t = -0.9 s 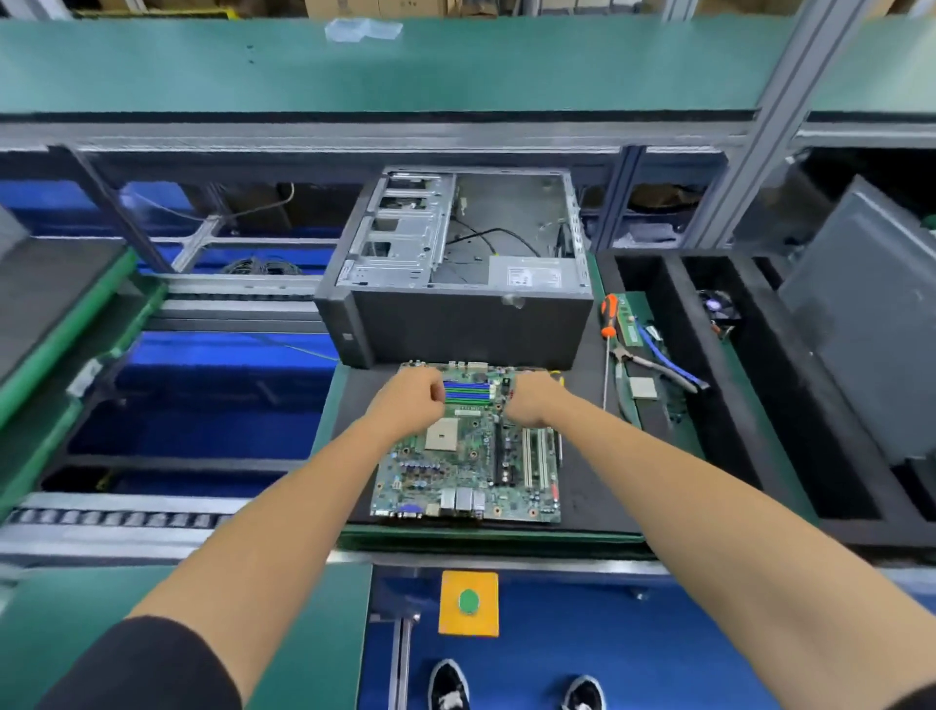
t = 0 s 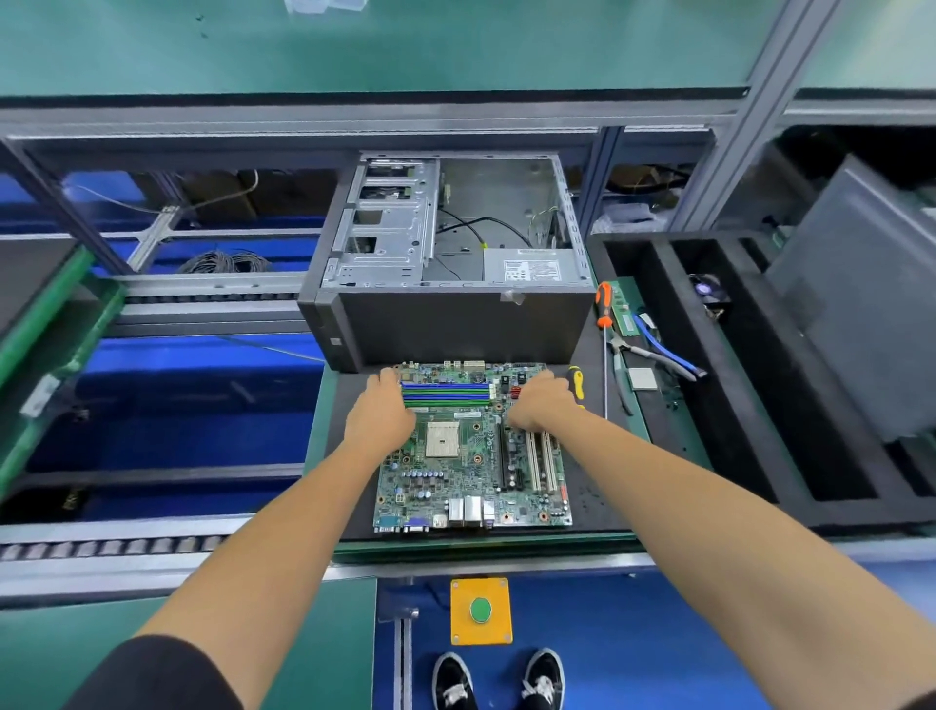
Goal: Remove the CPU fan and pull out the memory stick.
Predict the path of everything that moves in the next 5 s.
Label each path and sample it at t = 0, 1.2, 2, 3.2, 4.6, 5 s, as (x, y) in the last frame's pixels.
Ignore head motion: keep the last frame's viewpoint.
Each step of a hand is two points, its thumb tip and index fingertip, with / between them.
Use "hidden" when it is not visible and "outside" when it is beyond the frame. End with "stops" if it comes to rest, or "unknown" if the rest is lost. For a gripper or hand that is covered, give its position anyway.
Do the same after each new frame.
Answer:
green computer motherboard: (474, 444) (475, 436) (524, 417) (493, 423) (753, 305) (846, 292)
left hand: (406, 406)/(393, 384) (389, 394)/(378, 396) (486, 360)/(422, 363) (441, 374)/(392, 367) (679, 276)/(603, 257) (777, 271)/(690, 277)
right hand: (519, 410)/(548, 384) (521, 388)/(532, 383) (587, 335)/(595, 355) (545, 351)/(565, 369) (812, 194)/(820, 216) (896, 173)/(890, 194)

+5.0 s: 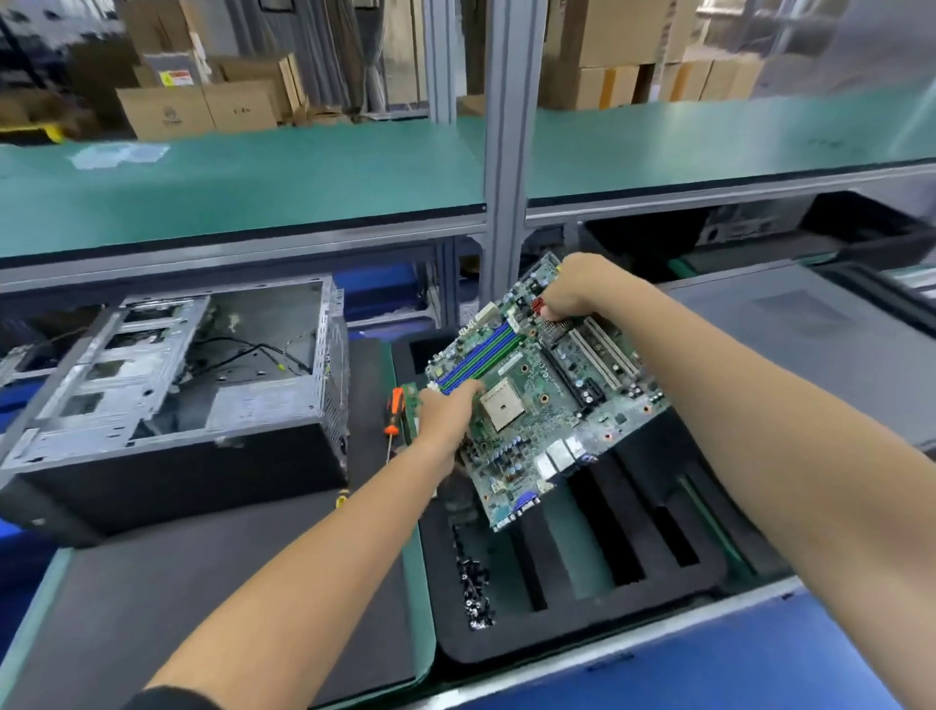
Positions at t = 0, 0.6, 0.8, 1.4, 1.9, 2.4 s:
green computer motherboard: (538, 389) (582, 398) (589, 408) (588, 427) (586, 438) (570, 449)
left hand: (481, 377)/(430, 385) (534, 397)/(523, 401) (545, 412)/(533, 416) (545, 420)/(546, 429) (552, 420)/(544, 427) (551, 427)/(547, 436)
right hand: (534, 285)/(550, 298) (587, 312)/(592, 313) (588, 326)/(592, 323) (571, 348)/(584, 333) (578, 369)/(584, 351) (572, 387)/(569, 394)

